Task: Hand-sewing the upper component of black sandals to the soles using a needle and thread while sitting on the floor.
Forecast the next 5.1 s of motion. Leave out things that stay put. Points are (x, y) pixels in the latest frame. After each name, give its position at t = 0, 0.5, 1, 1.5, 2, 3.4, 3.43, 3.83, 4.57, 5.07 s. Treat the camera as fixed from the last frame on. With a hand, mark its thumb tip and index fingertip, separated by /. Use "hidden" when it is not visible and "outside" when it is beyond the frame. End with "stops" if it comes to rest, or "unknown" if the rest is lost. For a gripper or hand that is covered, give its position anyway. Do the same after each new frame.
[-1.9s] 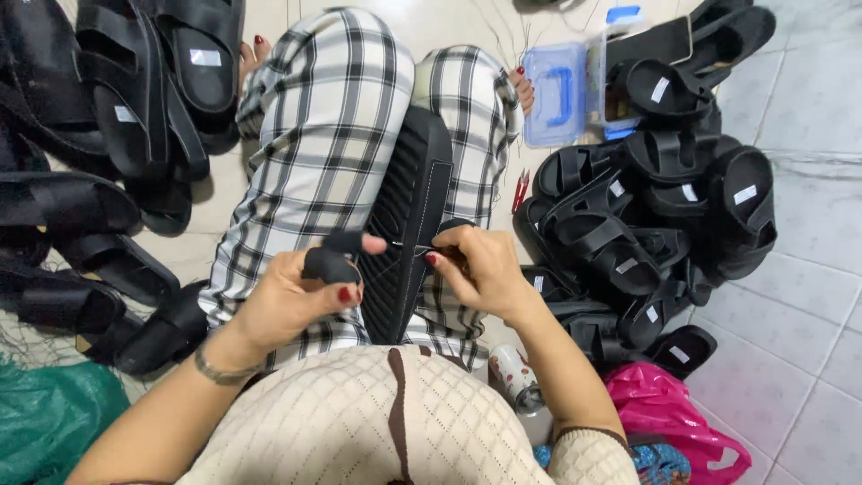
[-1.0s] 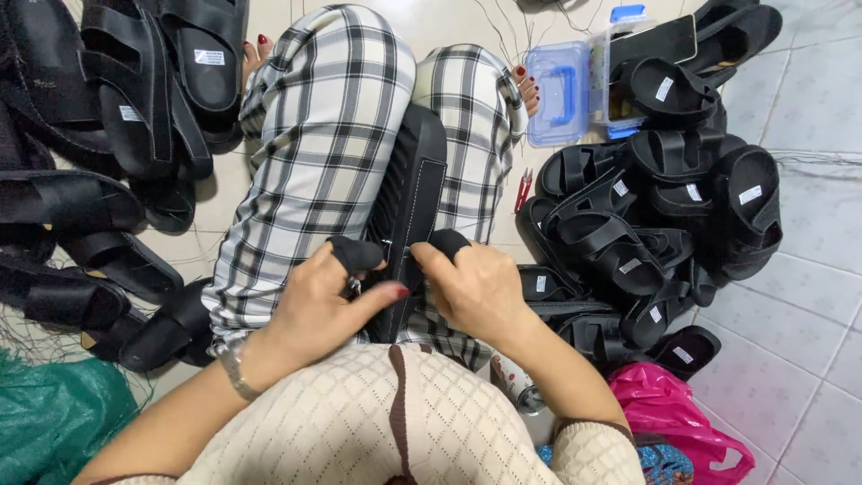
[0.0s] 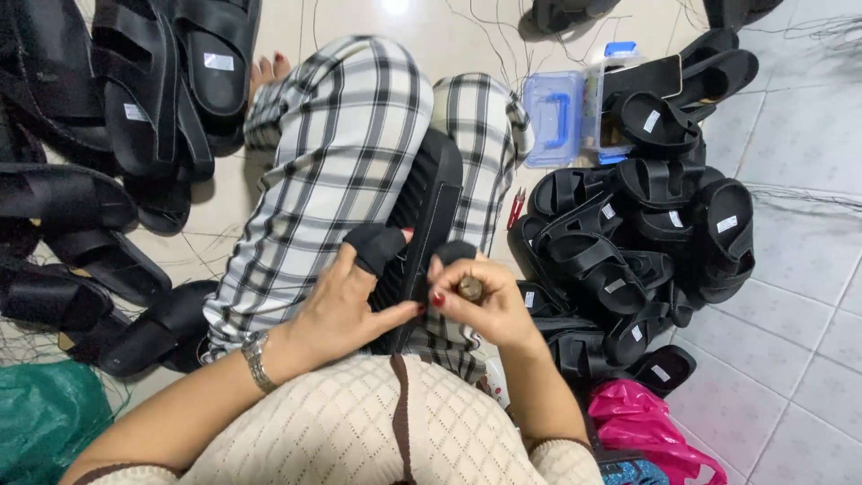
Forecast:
wooden-handled sewing awl: (470, 287) (447, 296) (502, 285) (512, 307) (451, 290) (487, 254) (491, 252) (499, 255) (455, 263) (474, 266)
thin sewing thread: (418, 267) (424, 272) (415, 257) (433, 287) (422, 258) (421, 264) (424, 265) (431, 261) (344, 265) (395, 268)
left hand: (417, 306)/(408, 226) (395, 278)/(393, 252) (326, 249)/(296, 186) (412, 300)/(399, 226) (373, 258)/(371, 247) (342, 365)/(307, 379) (342, 366)/(305, 379) (383, 295)/(346, 296) (175, 185)/(127, 151) (392, 303)/(413, 180)
right hand: (427, 302)/(434, 300) (463, 281)/(448, 260) (465, 277)/(477, 250) (479, 333)/(483, 334) (471, 273)/(460, 251) (457, 243)/(461, 249) (459, 242)/(463, 247) (467, 236)/(460, 247) (473, 283)/(453, 247) (470, 279)/(440, 254)

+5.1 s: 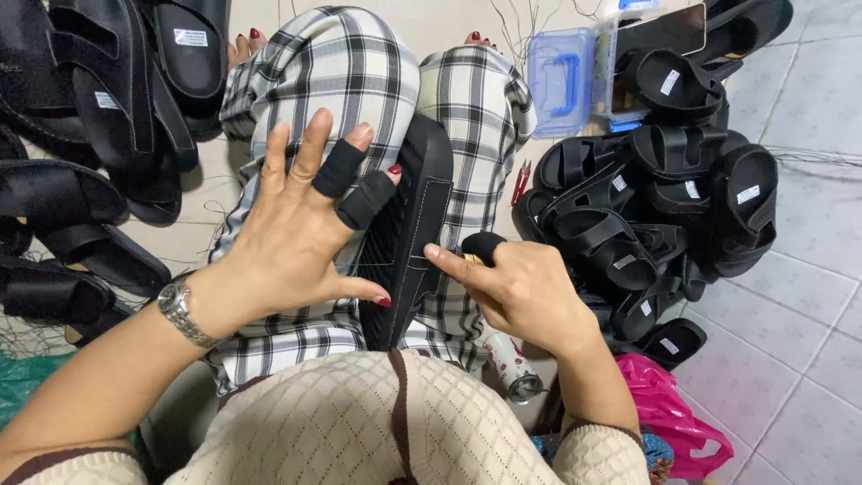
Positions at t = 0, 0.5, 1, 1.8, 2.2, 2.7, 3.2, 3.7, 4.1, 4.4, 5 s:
wooden-handled sewing awl: (469, 260) (455, 271) (444, 262) (432, 254) (432, 269) (466, 289) (443, 279) (513, 283) (486, 290) (531, 283) (642, 281)
thin sewing thread: (384, 264) (374, 269) (373, 261) (391, 249) (393, 249) (390, 250) (403, 259) (412, 253) (421, 260) (443, 257) (425, 249)
left hand: (382, 299)/(399, 168) (388, 297)/(404, 184) (386, 279)/(374, 203) (356, 293)/(370, 275) (405, 294)/(385, 268) (391, 298)/(370, 213) (390, 279)/(373, 227) (336, 252)/(294, 181) (413, 298)/(379, 211) (384, 278)/(371, 222) (238, 223)/(233, 194)
right hand: (465, 274)/(431, 249) (461, 303)/(424, 251) (465, 266)/(446, 239) (437, 258)/(429, 247) (443, 274)/(419, 258) (436, 287)/(435, 277) (441, 286)/(439, 273) (482, 273)/(487, 245) (491, 310)/(491, 304) (520, 285)/(504, 262) (613, 259)/(639, 220)

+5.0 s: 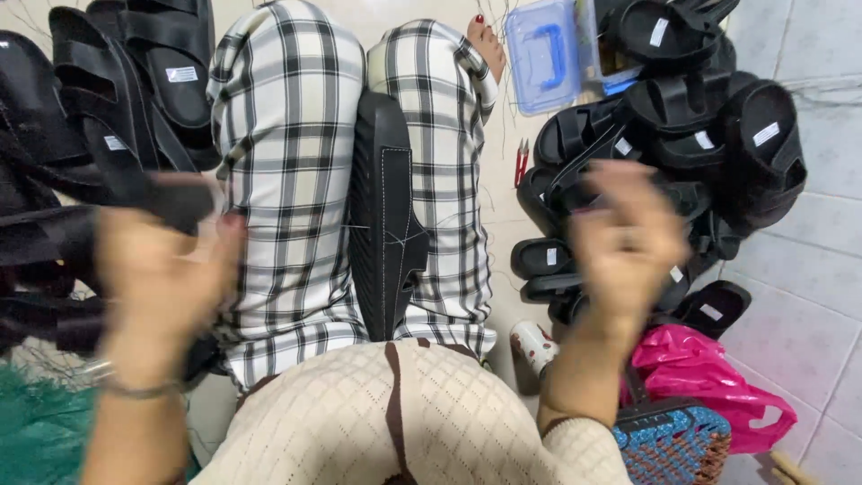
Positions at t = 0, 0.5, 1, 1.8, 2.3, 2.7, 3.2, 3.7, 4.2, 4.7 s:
wooden-handled sewing awl: (625, 240) (471, 233) (512, 192) (444, 225) (415, 235) (405, 233) (455, 271) (457, 256) (444, 262) (497, 220)
thin sewing thread: (397, 236) (398, 243) (399, 233) (367, 236) (361, 223) (356, 224) (392, 243) (377, 237) (382, 238) (381, 228)
left hand: (222, 233)/(213, 207) (366, 272)/(338, 238) (263, 309)/(271, 324) (375, 280)/(370, 153) (387, 273)/(379, 157) (326, 287)/(340, 270) (387, 281)/(364, 241) (367, 283)/(341, 210) (341, 241)/(328, 209) (281, 225)/(247, 192)
right hand: (594, 222)/(610, 176) (436, 234)/(437, 244) (480, 181)/(476, 165) (446, 241)/(399, 218) (423, 250)/(390, 213) (408, 237)/(402, 221) (464, 272)/(423, 239) (424, 277)/(424, 270) (461, 253)/(429, 213) (496, 207)/(484, 165)

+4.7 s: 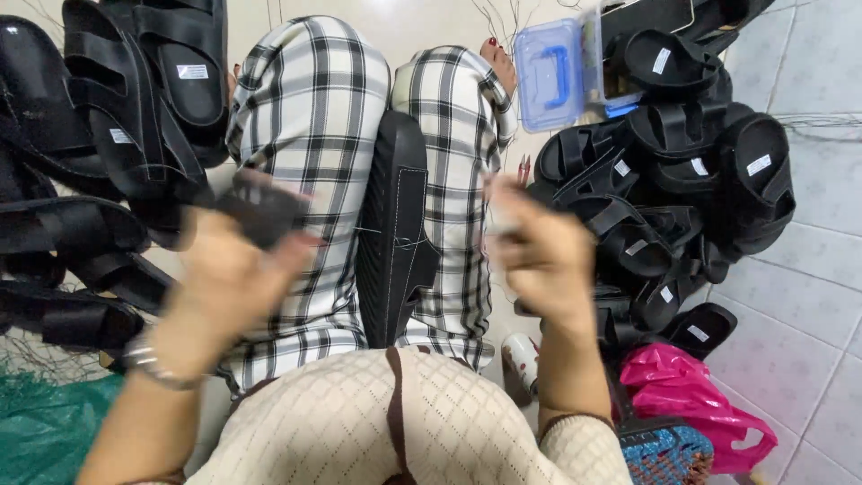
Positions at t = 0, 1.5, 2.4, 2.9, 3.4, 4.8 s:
wooden-handled sewing awl: (512, 240) (461, 240) (423, 238) (429, 256) (461, 268) (495, 248)
thin sewing thread: (397, 240) (384, 239) (374, 240) (389, 237) (381, 236) (405, 246)
left hand: (296, 230)/(266, 195) (374, 281)/(377, 158) (357, 254)/(337, 242) (400, 277)/(381, 249) (380, 283)/(357, 206) (352, 260)/(347, 240)
right hand: (511, 226)/(504, 185) (457, 259)/(418, 228) (424, 242)/(427, 234) (434, 255)/(412, 240) (429, 271)/(427, 260) (456, 261)/(453, 267)

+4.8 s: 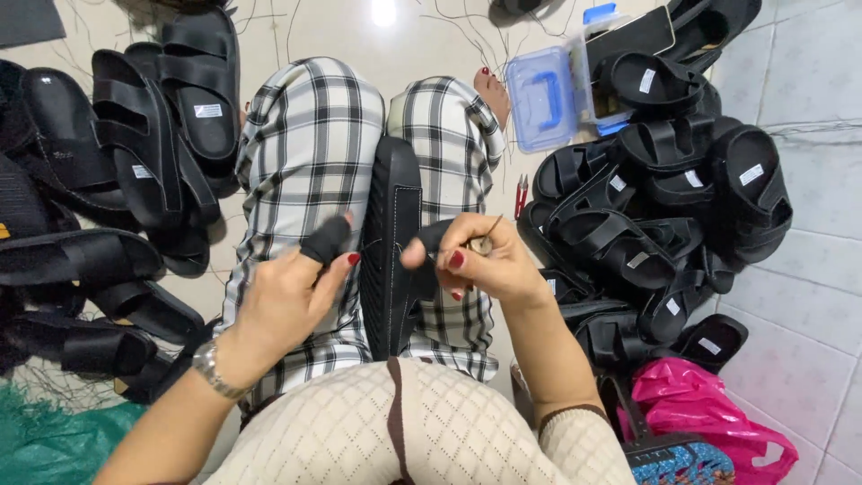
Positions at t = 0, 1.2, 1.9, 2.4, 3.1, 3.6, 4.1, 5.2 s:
wooden-handled sewing awl: (480, 245) (445, 234) (441, 238) (405, 232) (413, 235) (411, 233) (415, 232) (449, 240)
thin sewing thread: (396, 249) (336, 241) (365, 241) (365, 232) (371, 234) (367, 238) (375, 231) (368, 241)
left hand: (347, 265)/(342, 247) (279, 202)/(248, 122) (386, 279)/(383, 165) (385, 267)/(374, 189) (372, 255)/(369, 237) (359, 257)/(358, 238) (363, 250)/(368, 237) (377, 281)/(370, 162)
right hand: (443, 259)/(441, 265) (442, 250)/(408, 222) (454, 260)/(403, 218) (418, 245)/(401, 218) (419, 237)/(402, 231) (421, 239)/(395, 229) (418, 233)/(396, 226) (447, 256)/(411, 224)

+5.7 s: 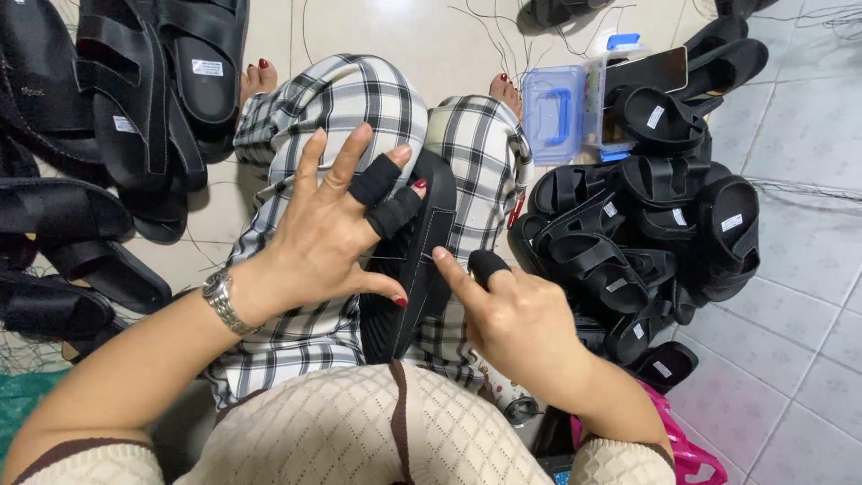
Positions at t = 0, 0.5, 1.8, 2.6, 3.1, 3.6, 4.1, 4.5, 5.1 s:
wooden-handled sewing awl: (469, 275) (468, 276) (488, 300) (477, 288) (562, 268) (505, 253) (558, 205) (481, 252) (464, 257)
thin sewing thread: (388, 257) (387, 259) (404, 252) (407, 249) (411, 234) (433, 257) (414, 238) (399, 243) (390, 246)
left hand: (399, 300)/(426, 183) (403, 300)/(427, 181) (369, 263)/(372, 238) (386, 263)/(390, 229) (237, 203)/(217, 207) (395, 272)/(388, 224) (257, 266)/(264, 283) (383, 267)/(390, 150) (414, 285)/(423, 174)
right hand: (477, 296)/(442, 249) (478, 290)/(438, 246) (490, 310)/(471, 271) (483, 273)/(469, 264) (558, 254)/(571, 200) (482, 258)/(480, 261) (526, 205)/(532, 178) (471, 267)/(445, 236) (472, 281)/(436, 233)

